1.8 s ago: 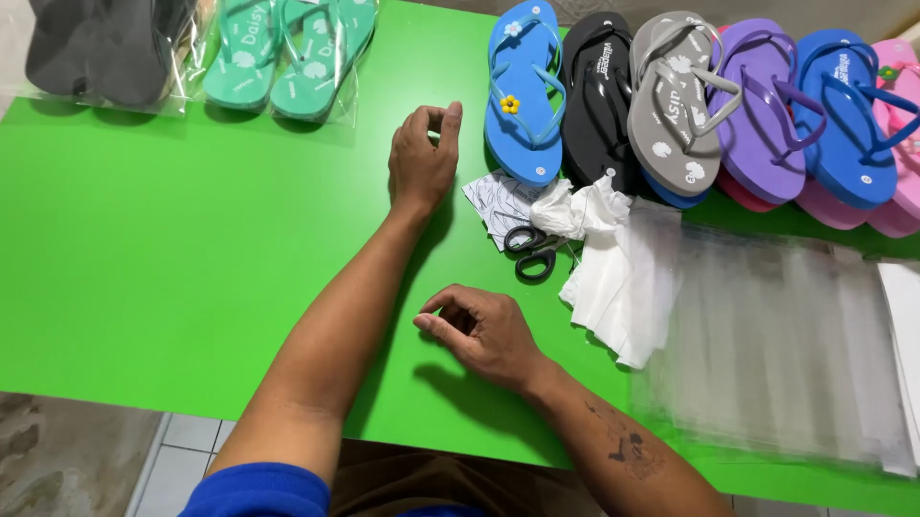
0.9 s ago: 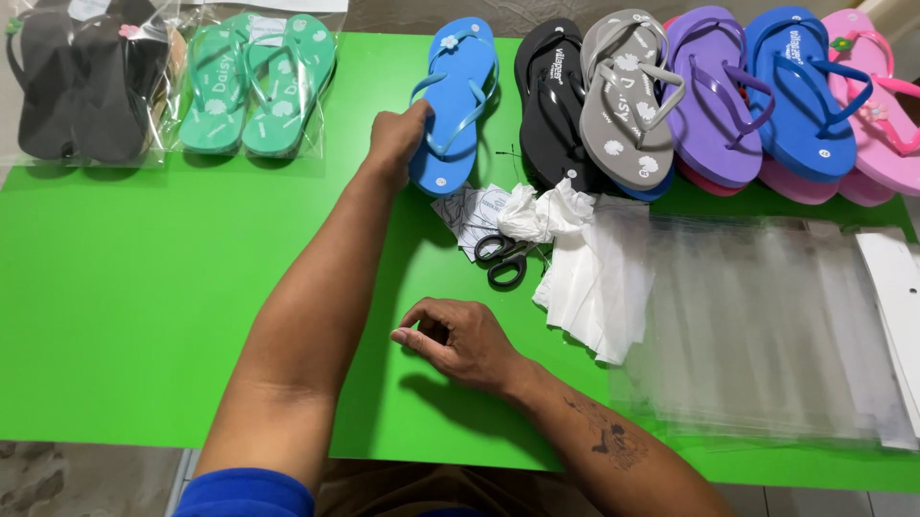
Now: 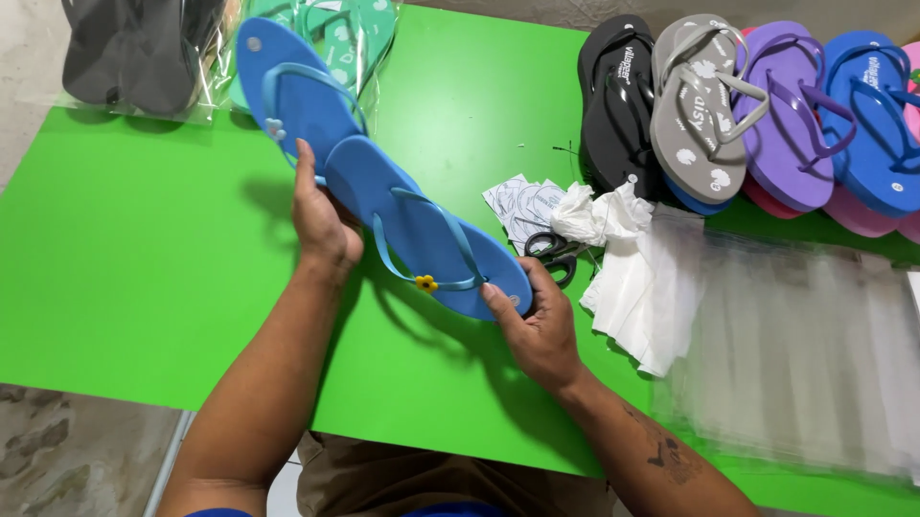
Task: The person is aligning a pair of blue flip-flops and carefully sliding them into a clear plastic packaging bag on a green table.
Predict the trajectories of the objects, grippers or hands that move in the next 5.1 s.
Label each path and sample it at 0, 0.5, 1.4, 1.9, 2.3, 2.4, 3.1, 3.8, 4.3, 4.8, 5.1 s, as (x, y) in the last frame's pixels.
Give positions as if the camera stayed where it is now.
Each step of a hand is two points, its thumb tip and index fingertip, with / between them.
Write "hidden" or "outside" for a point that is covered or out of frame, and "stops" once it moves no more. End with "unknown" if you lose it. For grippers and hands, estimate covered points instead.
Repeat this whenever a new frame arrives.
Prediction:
blue flip-flop with yellow flower: (425, 237) (500, 340) (423, 349) (424, 353) (424, 353) (424, 353) (424, 353) (424, 353) (424, 353) (424, 353) (450, 357)
blue flip-flop with white flower: (303, 111) (406, 200) (392, 193) (412, 240) (425, 275) (425, 269) (457, 289) (457, 276) (458, 296) (406, 235) (387, 231)
left hand: (303, 138)/(337, 137) (385, 179)/(375, 212) (364, 157)/(351, 180) (420, 229)/(463, 236) (435, 241)/(457, 258) (439, 233)/(454, 254) (475, 248)/(451, 249) (475, 274)/(468, 197) (478, 250)/(485, 244) (418, 183)/(409, 190) (383, 154)/(370, 182)
right hand: (486, 288)/(491, 273) (581, 246)/(589, 226) (472, 315)/(492, 294) (508, 282)/(542, 237) (525, 283)/(565, 219) (522, 285)/(550, 226) (525, 280)/(545, 255) (563, 275)/(559, 266) (512, 293)/(502, 296) (522, 280)/(509, 280) (475, 321)/(503, 325)

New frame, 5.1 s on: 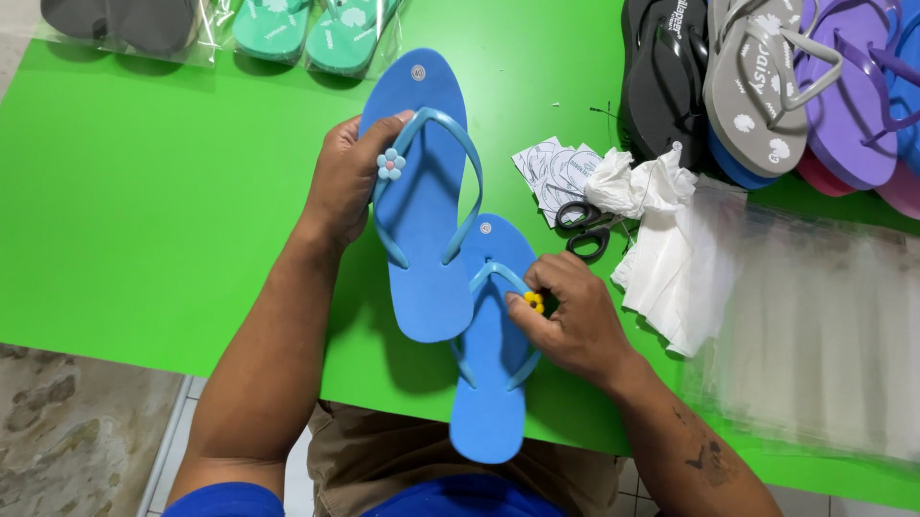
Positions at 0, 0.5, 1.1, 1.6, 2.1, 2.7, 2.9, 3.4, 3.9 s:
blue flip-flop with yellow flower: (492, 337) (557, 283) (531, 286) (525, 288) (525, 279) (551, 307) (550, 310) (535, 268) (512, 229)
blue flip-flop with white flower: (421, 197) (414, 255) stops
left hand: (417, 109)/(401, 141) (417, 181)/(382, 193) (534, 234)/(538, 215) (536, 247)/(543, 204) (531, 238)/(534, 232) (543, 262)/(545, 212) (545, 258)/(550, 219) (521, 208)/(519, 208) (484, 171)/(479, 179)
right hand: (506, 296)/(536, 301) (587, 262)/(601, 295) (586, 262)/(575, 294) (575, 254)/(565, 263) (655, 244)/(629, 241) (579, 233)/(575, 257) (574, 237)/(572, 259) (645, 228)/(583, 214) (573, 251)/(563, 222)

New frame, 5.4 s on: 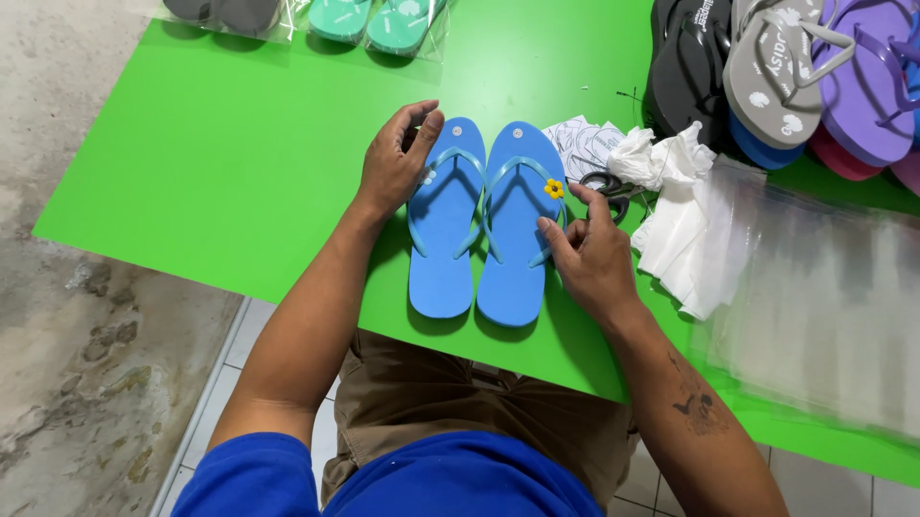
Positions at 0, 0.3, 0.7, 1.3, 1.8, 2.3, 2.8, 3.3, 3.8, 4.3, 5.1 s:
thin black loop fastener: hidden hidden hidden hidden hidden hidden (680, 123) (618, 125) (577, 162) (550, 199) (509, 202)
left hand: (438, 113)/(435, 104) (460, 195)/(406, 135) (471, 227)/(418, 151) (451, 114)/(422, 89) (615, 114)/(607, 101) (680, 136)/(633, 137) (684, 116)/(669, 130) (624, 121)/(619, 121) (569, 153)/(573, 137) (488, 157)/(474, 158) (479, 204)/(483, 188)
right hand: (543, 220)/(571, 190) (532, 229)/(565, 192) (526, 234)/(566, 195) (549, 205)/(570, 184) (561, 201)/(569, 197) (567, 199)/(569, 193) (570, 197)/(571, 191) (616, 188)/(591, 181) (573, 171)/(578, 148) (557, 202)/(565, 207) (539, 211)/(541, 206)

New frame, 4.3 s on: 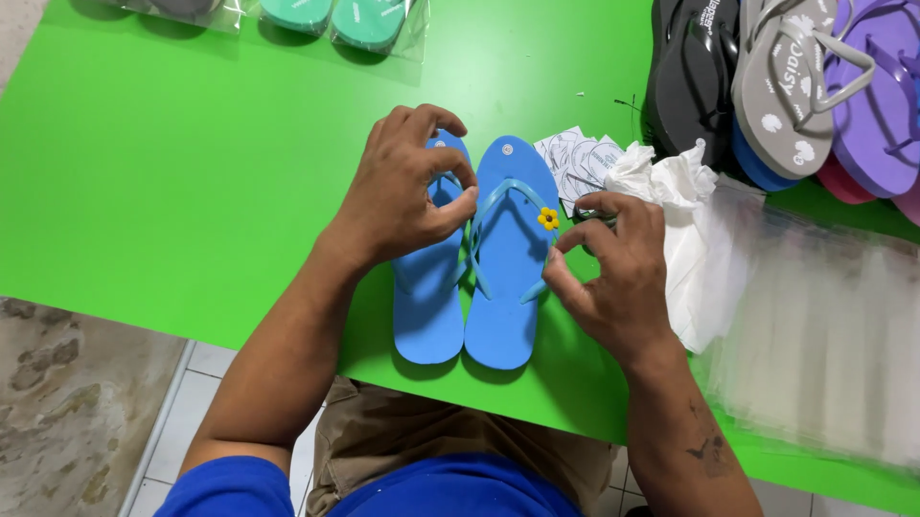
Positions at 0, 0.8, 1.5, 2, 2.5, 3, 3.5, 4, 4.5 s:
thin black loop fastener: (548, 241) (499, 236) (499, 240) (499, 242) (485, 238) (488, 233) (502, 220) stops
left hand: (477, 190)/(462, 191) (464, 234)/(470, 215) (461, 238)/(467, 217) (462, 239)/(467, 218) (467, 237)/(465, 222) (453, 212)/(449, 210) (496, 206)/(493, 201) (500, 212)/(516, 180) (499, 210)/(514, 179)
right hand: (555, 244)/(565, 251) (533, 248)/(536, 244) (529, 252)/(534, 249) (531, 253)/(536, 251) (515, 237)/(519, 246) (524, 242)/(537, 240) (513, 224)/(530, 232) (516, 214)/(520, 217) (512, 219)/(517, 219)

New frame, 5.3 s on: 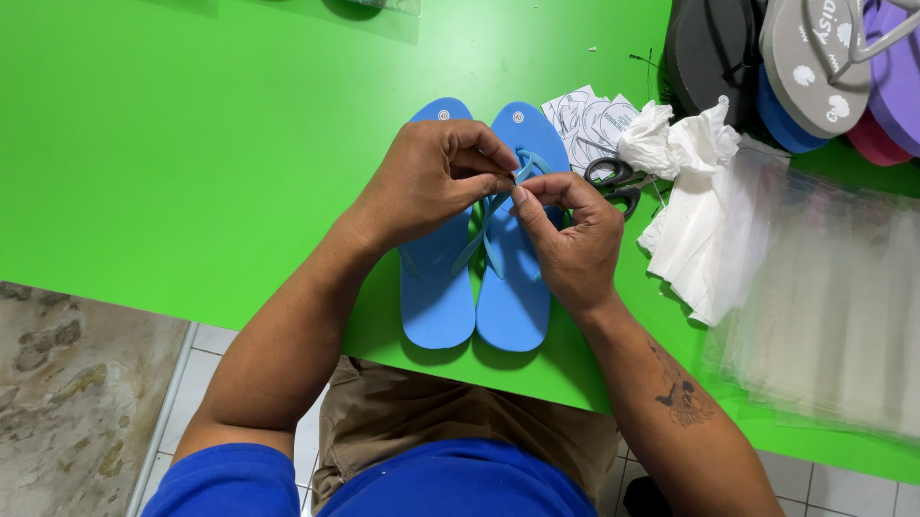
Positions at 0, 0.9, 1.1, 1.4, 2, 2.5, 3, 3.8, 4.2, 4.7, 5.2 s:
blue flip-flop with yellow flower: (517, 228) (517, 228) (517, 228) (517, 228) (517, 228) (517, 228) (517, 228) (517, 228) (522, 229) (489, 212) (542, 89)
blue flip-flop with white flower: (437, 225) (437, 225) (437, 225) (437, 225) (437, 225) (437, 225) (437, 225) (437, 225) (436, 224) (406, 203) (462, 83)
thin black loop fastener: (515, 185) (514, 186) (517, 186) (512, 188) (508, 191) (506, 190) (508, 190) (501, 209) hidden hidden hidden
left hand: (508, 182)/(517, 164) (513, 181)/(514, 174) (516, 181)/(517, 174) (507, 177)/(510, 174) (501, 184)/(500, 179) (502, 179)/(500, 176) (501, 178)/(501, 177) (511, 171)/(505, 127) (500, 200)/(503, 147) (463, 180)/(482, 150) (517, 45)/(535, 18)
right hand: (516, 187)/(518, 189) (519, 183)/(520, 184) (515, 183)/(516, 184) (514, 187)/(517, 190) (513, 187)/(514, 193) (513, 189)/(514, 193) (512, 186)/(514, 190) (582, 182)/(581, 169) (654, 259)/(651, 245) (642, 348)/(642, 343) (620, 353)/(621, 350)

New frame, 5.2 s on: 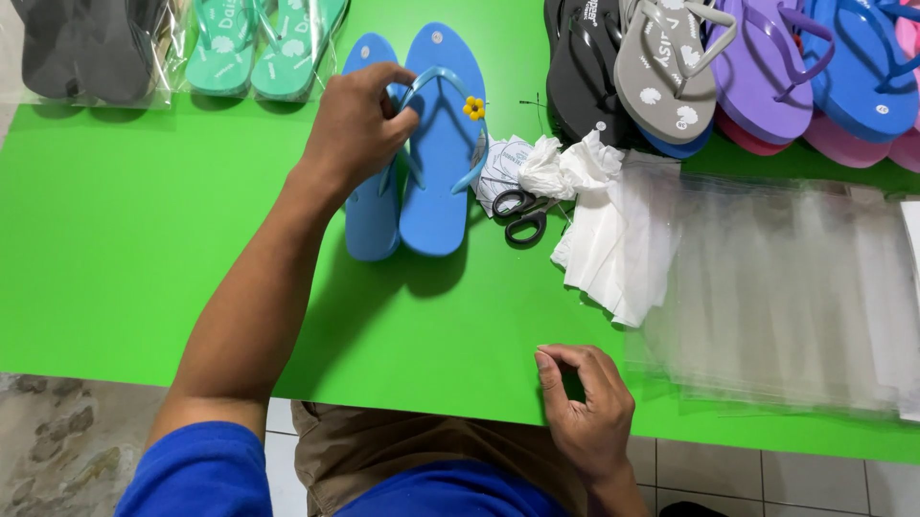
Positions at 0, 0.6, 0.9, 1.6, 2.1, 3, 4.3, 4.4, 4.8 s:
blue flip-flop with yellow flower: (440, 141) (477, 96) stops
blue flip-flop with white flower: (372, 146) (413, 96) stops
clear plastic bag with white header: (788, 293) (788, 293) (788, 293) (819, 293) (801, 288) (560, 297) (392, 262) (383, 263) (367, 273)
left hand: (405, 110)/(417, 87) (476, 56)/(432, 9) (454, 179)/(444, 129) (449, 241)/(452, 207) (448, 243)/(452, 210) (446, 244)/(476, 249) (232, 225)/(224, 254) (231, 233)/(220, 260) (316, 274)/(282, 229)
right hand: (540, 359)/(542, 357) (549, 364)/(549, 362) (695, 306)/(730, 293) (675, 314)/(705, 294) (702, 306)/(724, 323) (591, 304)/(614, 285) (486, 305)/(500, 333) (476, 290)/(490, 321) (496, 286)/(512, 275)

